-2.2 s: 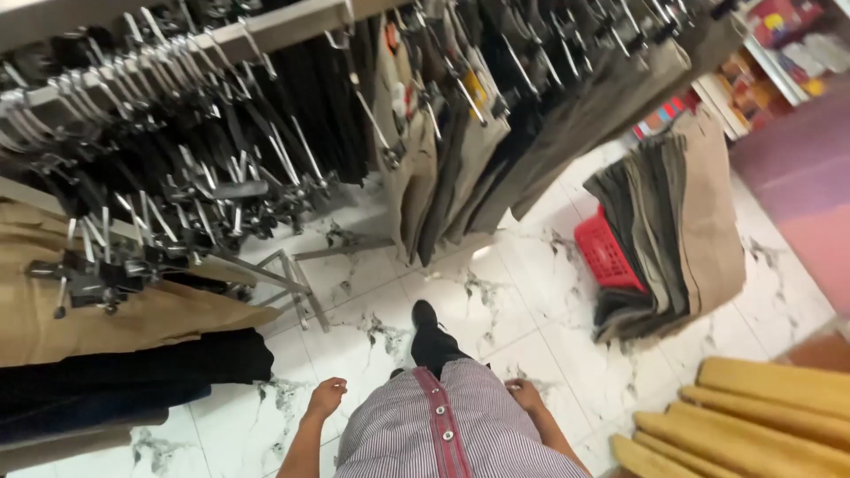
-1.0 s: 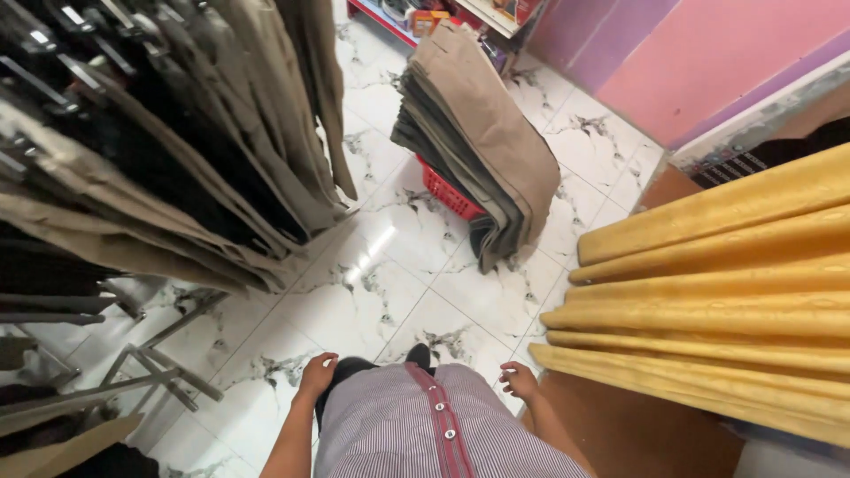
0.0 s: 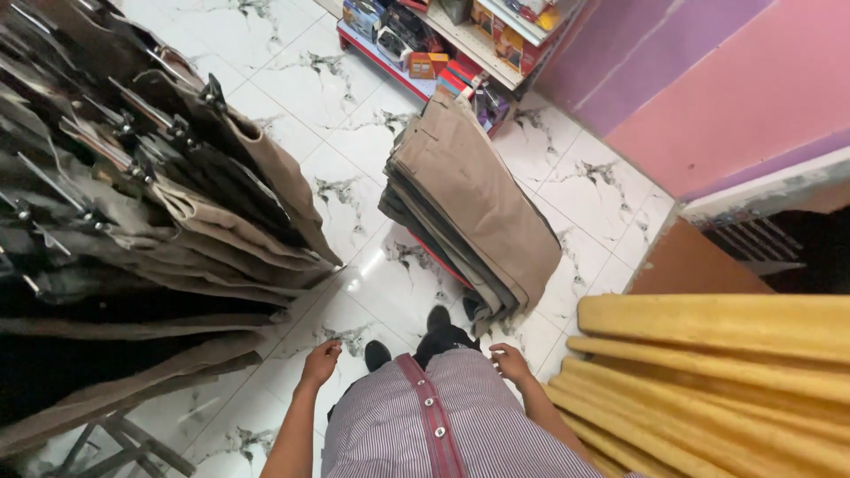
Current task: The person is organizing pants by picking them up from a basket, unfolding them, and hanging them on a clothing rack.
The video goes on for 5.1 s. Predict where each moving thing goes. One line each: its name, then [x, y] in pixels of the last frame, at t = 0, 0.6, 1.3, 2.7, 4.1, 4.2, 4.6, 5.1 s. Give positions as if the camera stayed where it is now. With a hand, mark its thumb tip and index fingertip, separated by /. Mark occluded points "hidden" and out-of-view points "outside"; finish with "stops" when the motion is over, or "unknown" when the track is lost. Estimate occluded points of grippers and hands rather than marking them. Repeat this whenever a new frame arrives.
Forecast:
beige pants with black tags: [481, 202] [481, 202] [481, 202] [481, 202] [481, 202] [481, 202] [481, 202] [461, 181]
left hand: [337, 344]/[339, 341] [368, 316]/[371, 316] [374, 309]/[376, 310] [377, 312]/[378, 313] [385, 305]/[389, 307] [387, 302]/[391, 305] [391, 223]/[393, 224] [416, 165]/[400, 166]
right hand: [492, 352]/[489, 348] [502, 257]/[496, 260] [503, 254]/[496, 257] [496, 265]/[496, 267] [509, 251]/[503, 253] [516, 242]/[509, 247] [506, 152]/[503, 151] [450, 115]/[421, 95]

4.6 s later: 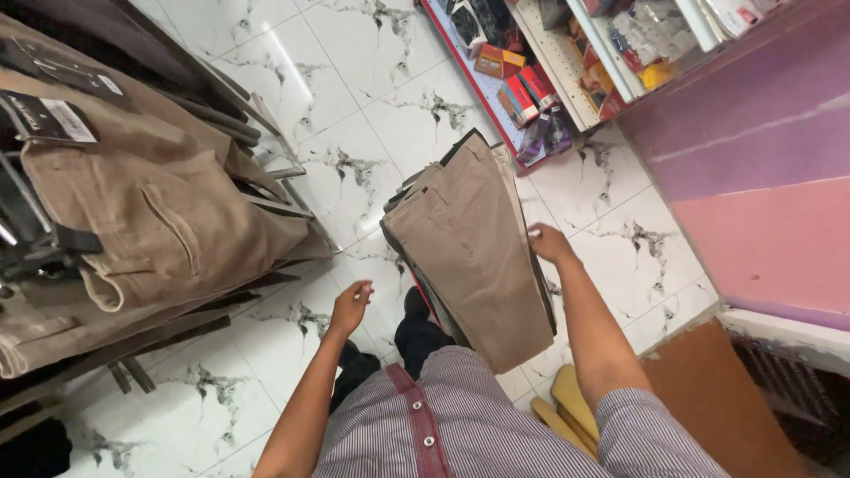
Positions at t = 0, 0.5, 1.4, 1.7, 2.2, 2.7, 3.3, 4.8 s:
beige pants with black tags: [474, 250] [469, 242] [505, 272] [504, 294] [488, 255] [477, 244] [474, 250] [492, 261]
left hand: [366, 285]/[371, 282] [410, 241]/[394, 232] [482, 323]/[500, 308] [475, 345]/[493, 338] [436, 248]/[428, 234] [387, 222]/[407, 225] [419, 235]/[408, 228] [460, 278]/[462, 255]
right hand: [530, 236]/[528, 230] [478, 180]/[453, 145] [570, 257]/[557, 248] [570, 290]/[556, 283] [570, 203]/[562, 189] [416, 248]/[429, 221] [478, 235]/[482, 231] [512, 258]/[532, 224]

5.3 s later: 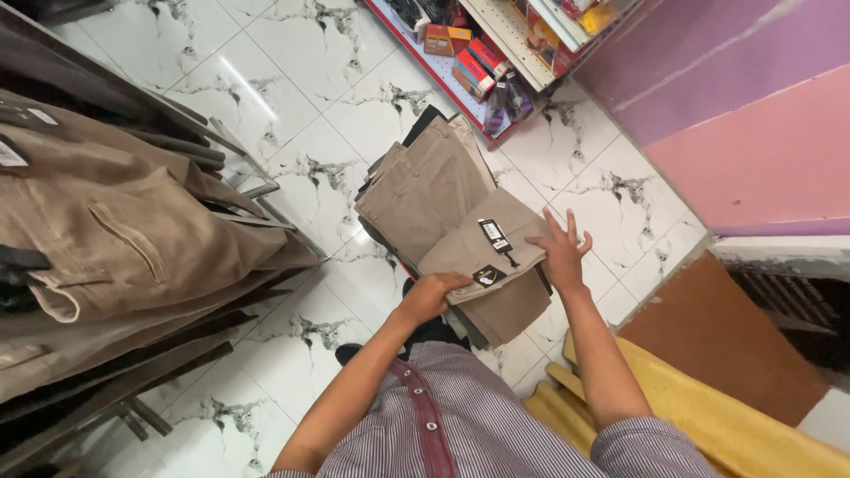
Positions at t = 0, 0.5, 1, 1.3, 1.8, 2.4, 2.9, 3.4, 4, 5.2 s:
beige pants with black tags: [486, 252] [489, 273] [477, 349] [444, 416] outside outside outside outside outside outside
left hand: [443, 294]/[474, 282] [432, 312]/[464, 298] [424, 358]/[433, 339] [390, 383]/[398, 361] outside/[368, 446] outside outside outside outside outside
right hand: [548, 252]/[525, 243] [553, 287]/[531, 271] [517, 408]/[516, 400] [482, 463]/[495, 461] outside outside outside outside outside outside

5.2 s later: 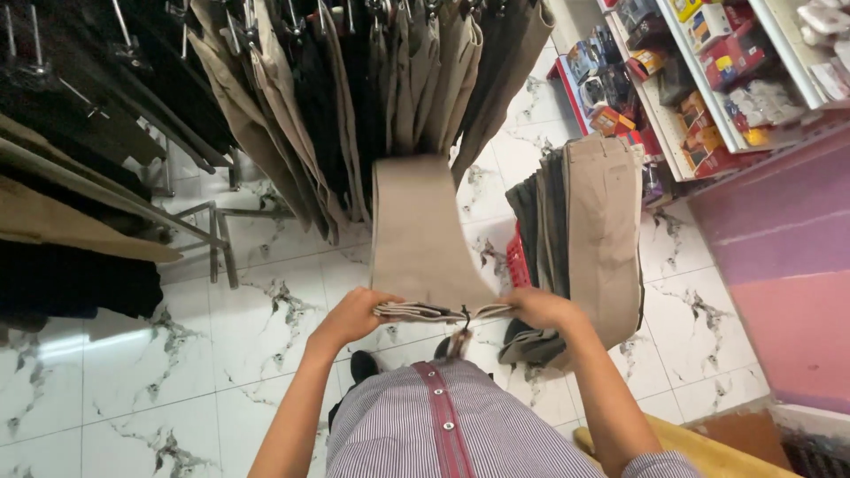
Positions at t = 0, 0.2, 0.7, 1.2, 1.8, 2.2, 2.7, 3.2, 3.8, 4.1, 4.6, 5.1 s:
beige pants with black tags: [422, 252] [437, 320] [417, 258] [419, 291] [439, 301] [417, 258] [417, 216] [435, 216] [397, 302] [400, 313] [422, 210] [416, 321]
left hand: [392, 319]/[403, 303] [395, 325]/[398, 313] [359, 214]/[386, 197] [387, 315]/[396, 302] [367, 237]/[371, 243] [355, 227]/[354, 224] [468, 303]/[433, 243] [419, 254]/[425, 238] [333, 303]/[362, 283] [331, 306]/[345, 301] [361, 269]/[385, 254] [357, 310]/[369, 300]
right hand: [507, 312]/[492, 313] [511, 317]/[506, 321] [534, 211]/[507, 195] [507, 306]/[495, 314] [495, 262]/[486, 267] [483, 255]/[473, 251] [433, 240]/[420, 230] [473, 235]/[482, 193] [479, 305]/[473, 294] [480, 308]/[474, 301] [501, 250]/[489, 221] [501, 307]/[485, 300]

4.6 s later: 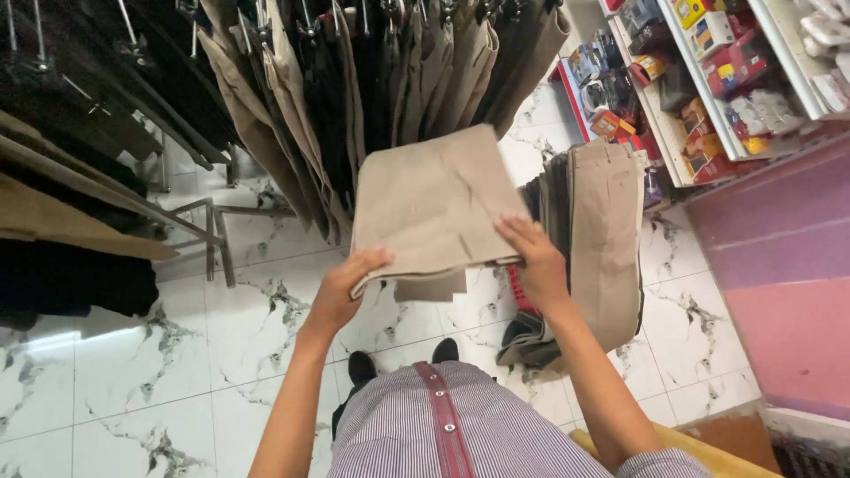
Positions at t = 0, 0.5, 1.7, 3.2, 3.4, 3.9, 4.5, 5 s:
beige pants with black tags: [432, 212] [422, 324] [427, 319] [418, 285] [423, 265] [443, 250] [420, 263] [431, 254]
left hand: [369, 272]/[394, 257] [363, 312]/[375, 301] [370, 299]/[378, 291] [324, 263]/[318, 260] [319, 251]/[310, 250] [402, 242]/[396, 242] [323, 231]/[316, 232] [333, 236]/[331, 237]
right hand: [509, 253]/[498, 225] [508, 311]/[492, 304] [513, 290]/[494, 277] [512, 258]/[519, 238] [524, 258]/[529, 241] [478, 243]/[488, 229] [521, 241]/[527, 228] [535, 232]/[540, 226]

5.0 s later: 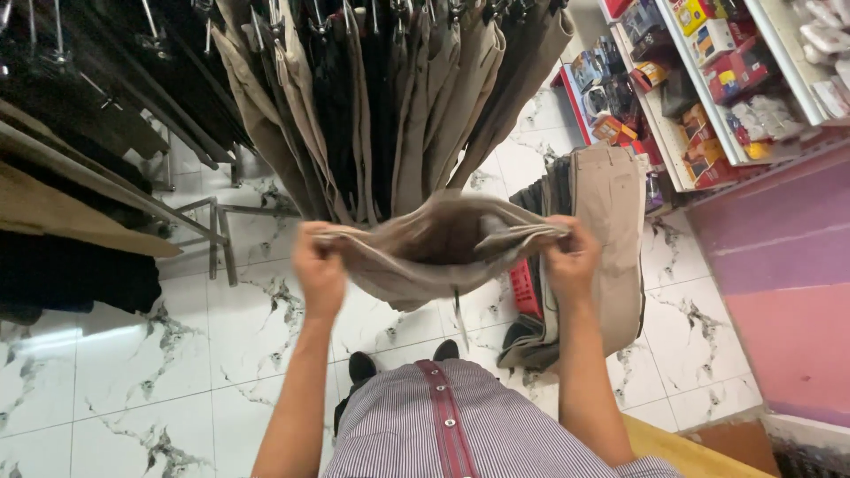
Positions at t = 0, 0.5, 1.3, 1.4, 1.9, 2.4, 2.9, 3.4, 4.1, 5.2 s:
beige pants with black tags: [436, 252] [442, 247] [425, 269] [426, 266] [429, 271] [418, 265] [422, 267] [390, 279] [367, 291] [411, 279]
left hand: [339, 234]/[337, 235] [359, 232]/[348, 233] [323, 230]/[311, 228] [323, 228]/[312, 226] [344, 256]/[336, 243] [342, 251]/[344, 236] [330, 256]/[329, 238] [433, 312]/[434, 249] [419, 288]/[431, 266] [392, 250]/[381, 234]
right hand: [538, 231]/[543, 226] [523, 239]/[531, 231] [539, 235]/[544, 230] [535, 234]/[542, 228] [533, 263]/[540, 252] [530, 263]/[536, 250] [532, 254]/[537, 241] [456, 260]/[451, 249] [449, 297]/[456, 265] [460, 250]/[453, 248]

